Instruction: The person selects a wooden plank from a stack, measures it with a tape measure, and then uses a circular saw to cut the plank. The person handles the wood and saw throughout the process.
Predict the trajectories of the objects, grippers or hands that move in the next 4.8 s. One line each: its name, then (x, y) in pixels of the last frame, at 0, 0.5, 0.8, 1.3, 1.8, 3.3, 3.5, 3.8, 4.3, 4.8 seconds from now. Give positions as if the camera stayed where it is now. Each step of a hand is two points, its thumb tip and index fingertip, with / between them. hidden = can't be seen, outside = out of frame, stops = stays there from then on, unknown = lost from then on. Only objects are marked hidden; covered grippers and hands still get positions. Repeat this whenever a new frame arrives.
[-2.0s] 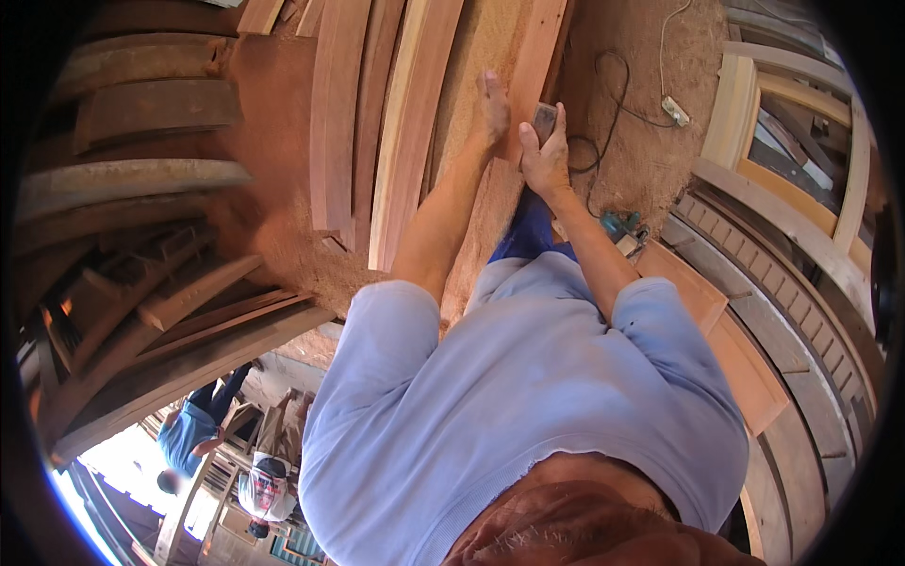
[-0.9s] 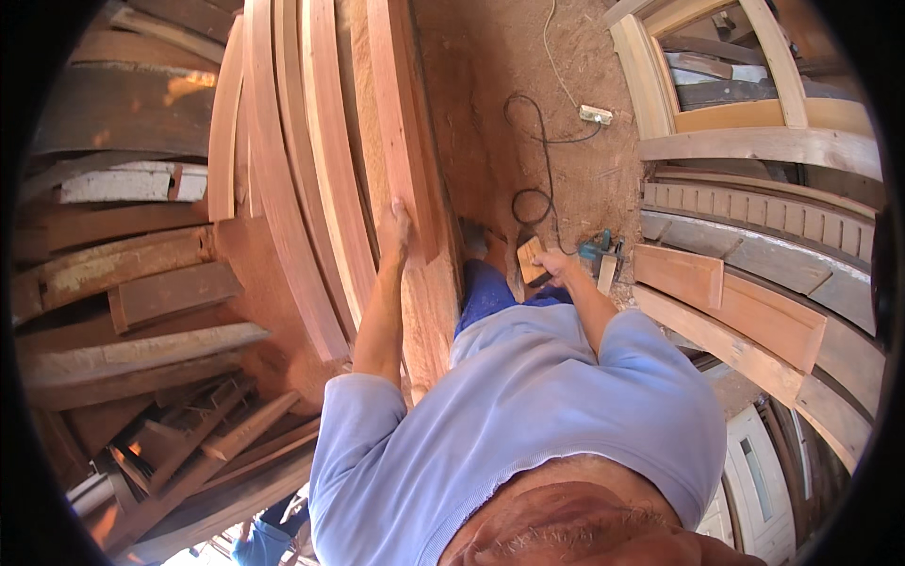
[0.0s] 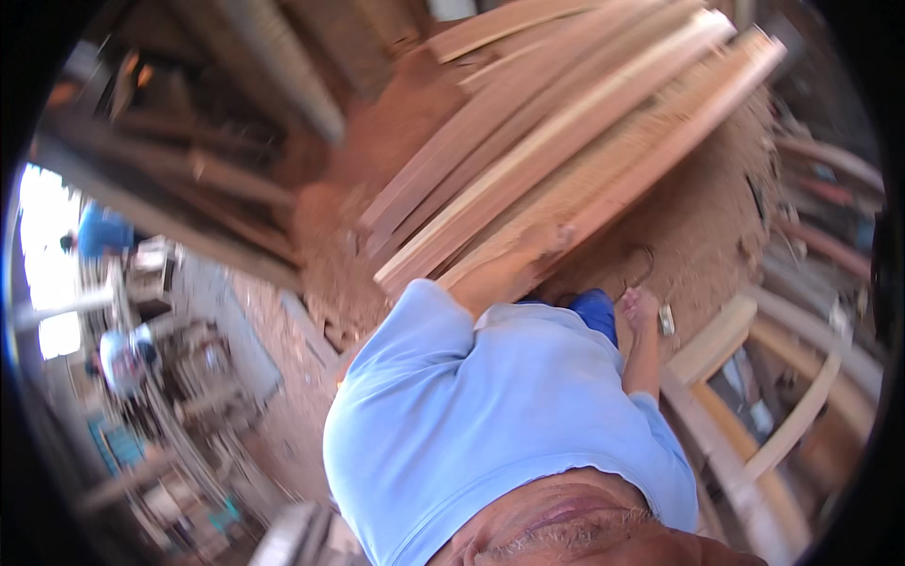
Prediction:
yellow tape measure: hidden (350, 403) (350, 403) (350, 403) (347, 392) (714, 248) (727, 242) (750, 213) (760, 137) (770, 156)
long reddish wooden plank: (643, 177) (619, 171) (610, 168) (615, 165) (647, 148) (632, 123) stops
left hand: (564, 229)/(551, 236) (551, 234)/(528, 226) (547, 231)/(521, 227) (382, 340)/(358, 358) (358, 382)/(349, 391) (679, 233)/(675, 233) (691, 228)/(688, 227) (707, 188)/(704, 189) (720, 126)/(712, 118) (695, 105)/(678, 81)
right hand: (639, 284)/(637, 286) (626, 168)/(633, 157) (583, 179)/(580, 173) (580, 177)/(580, 176) (572, 186)/(574, 185) (683, 250)/(681, 236) (698, 247)/(693, 233) (718, 227)/(716, 213) (738, 159)/(733, 161) (749, 173)/(746, 181)

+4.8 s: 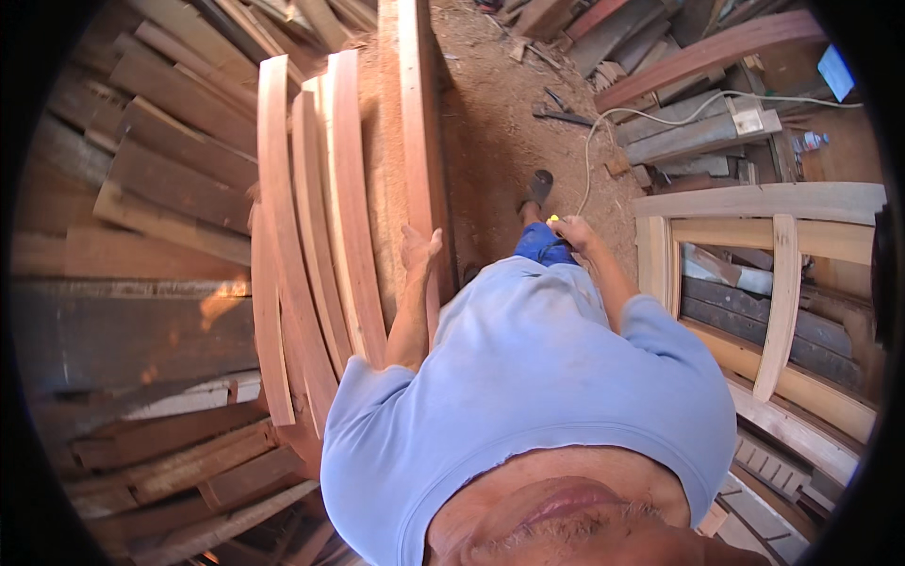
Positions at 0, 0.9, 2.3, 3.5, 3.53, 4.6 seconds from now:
yellow tape measure: (553, 221) (621, 135) (594, 141) stops
long reddish wooden plank: (421, 226) (421, 226) (374, 122) (232, 42) stops
long reddish plank with a pale edge: (356, 248) (356, 248) (356, 248) (358, 199) (356, 195) (360, 160)
left hand: (441, 234)/(405, 226) (430, 196)/(400, 199) (431, 75)/(420, 93) (371, 113)/(390, 119) (368, 112)/(385, 121) (298, 46)/(278, 79)
right hand: (552, 222)/(558, 232) (612, 136)/(617, 143) (353, 42)/(352, 46) (353, 49)/(364, 56) (352, 47)/(363, 54) outside

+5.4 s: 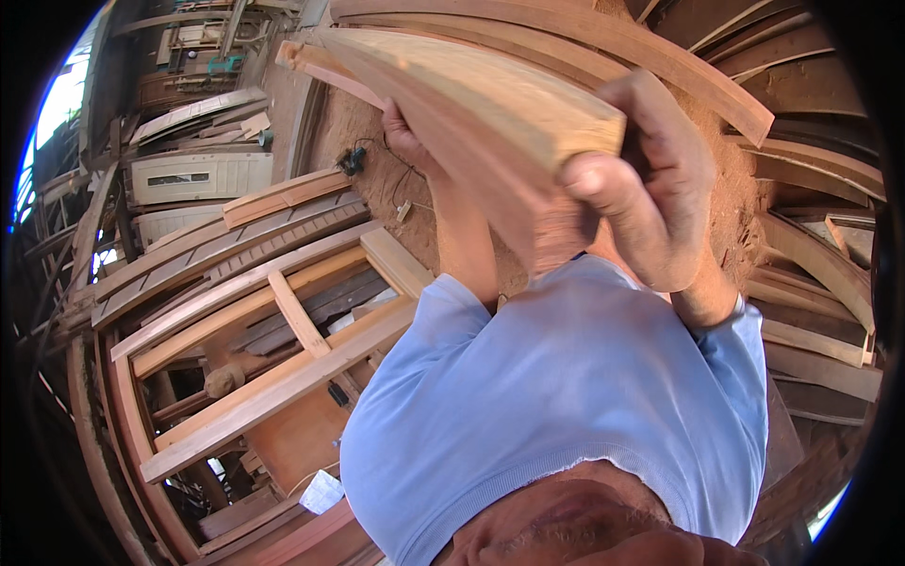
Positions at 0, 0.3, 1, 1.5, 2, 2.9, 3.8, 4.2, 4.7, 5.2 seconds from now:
long reddish wooden plank: (346, 85) (346, 85) (346, 85) (346, 85) (346, 85) (426, 202) (311, 115) (296, 114) (346, 154) (376, 204)
long reddish plank with a pale edge: (438, 106) (513, 84) (531, 88) (529, 103) (535, 26) stops
left hand: (389, 97)/(415, 62) (513, 90)/(528, 80) (586, 114)/(597, 124) (598, 138)/(591, 155) (537, 133)/(505, 126) (569, 189)/(542, 192) (498, 139)/(471, 150) (456, 112)/(435, 119) (510, 160)/(510, 163) (518, 225)/(513, 220)
right hand: (576, 168)/(592, 136) (685, 152)/(680, 168) (692, 170)/(693, 197) (683, 181)/(682, 198) (724, 252)/(727, 258) (722, 332)/(725, 338) (682, 293)/(691, 296) (667, 277)/(680, 276) (597, 235)/(616, 216) (597, 242)/(617, 219)

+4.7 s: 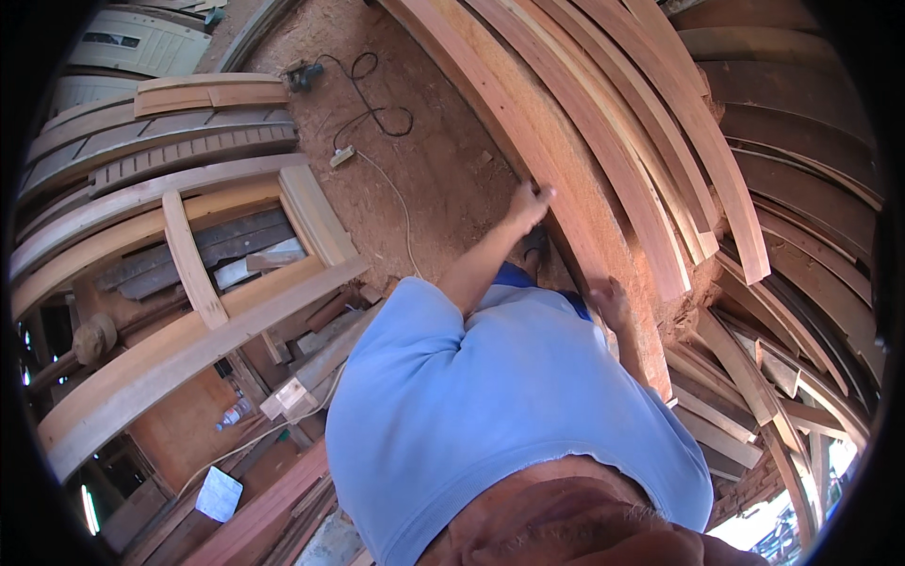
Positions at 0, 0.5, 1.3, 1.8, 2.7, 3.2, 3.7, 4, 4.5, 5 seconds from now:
long reddish wooden plank: (516, 134) (545, 191) (530, 49) (530, 49) (530, 49) (530, 49) (530, 49) (530, 49) hidden hidden
left hand: (555, 189)/(544, 187) (517, 250)/(507, 238) (417, 303)/(417, 300) (394, 180)/(396, 180) (355, 100)/(360, 106) (299, 49)/(301, 51) (309, 43)/(311, 45) (302, 11)/(305, 15) outside outside
right hand: (597, 293)/(616, 281) (597, 302)/(619, 287) (489, 254)/(501, 244) (409, 116)/(418, 103) outside outside outside outside outside outside

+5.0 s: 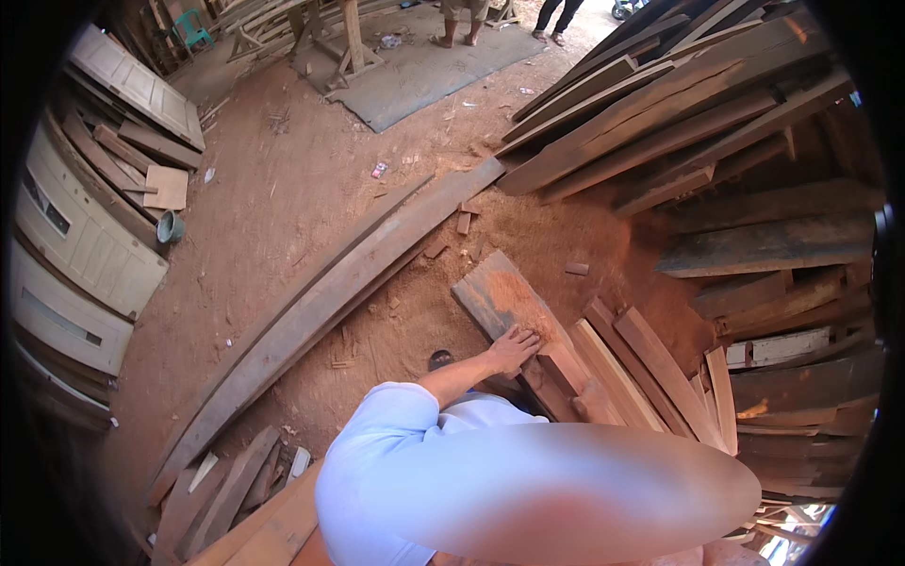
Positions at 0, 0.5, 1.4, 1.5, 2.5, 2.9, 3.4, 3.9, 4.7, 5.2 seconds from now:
long reddish wooden plank: (601, 410) (636, 472) (600, 303) stops
left hand: (516, 370)/(536, 343) (483, 351)/(500, 323) (498, 360)/(520, 355) (498, 359)/(520, 354) (474, 333)/(506, 324) (502, 286)/(513, 285) (484, 275)/(496, 257) (377, 324)/(371, 321) (509, 290)/(522, 268) (475, 317)/(499, 299)
right hand: (571, 399)/(588, 385) (575, 389)/(587, 377) (514, 382)/(547, 377) (513, 383)/(545, 379) outside (495, 293)/(499, 292) (646, 18)/outside (620, 31)/(655, 12) (487, 419)/(485, 424) unknown

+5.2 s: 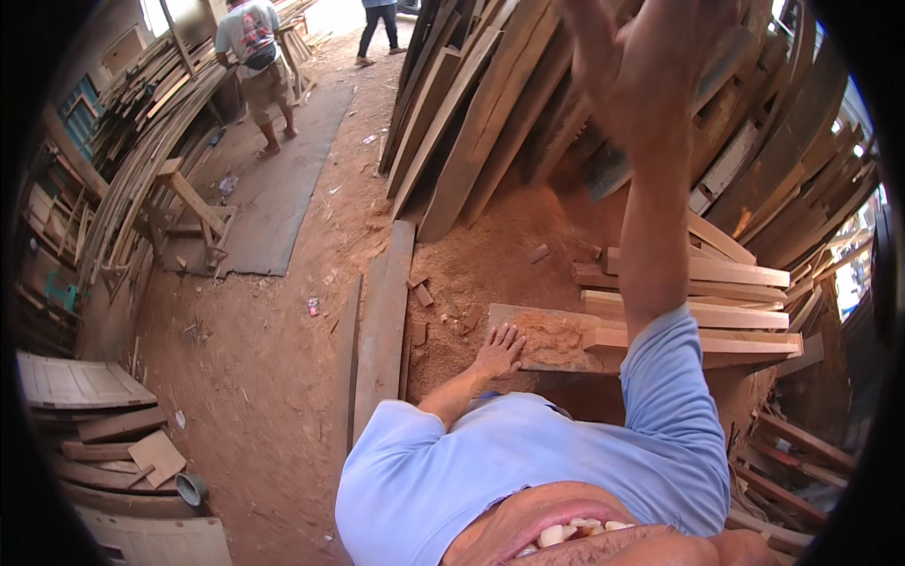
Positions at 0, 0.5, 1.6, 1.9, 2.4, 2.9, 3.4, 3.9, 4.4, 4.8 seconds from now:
long reddish wooden plank: (711, 347) (711, 347) (711, 347) (711, 347) (711, 347) (765, 387) (768, 378) (782, 348) (798, 317) (783, 345)
left hand: (519, 366)/(523, 337) (507, 376)/(518, 342) (500, 369)/(516, 342) (479, 386)/(472, 364) (469, 439)/(459, 435) (612, 346)/(627, 315) (597, 348)/(608, 324) (606, 351)/(612, 330) stops
right hand: outside (504, 149)/(522, 95) (535, 381)/(538, 378) (546, 395)/(549, 392) (591, 414)/(593, 419) (608, 473)/(606, 479) (592, 497)/(588, 501) (632, 421)/(629, 429) (631, 349)/(644, 322) (627, 355)/(631, 331)

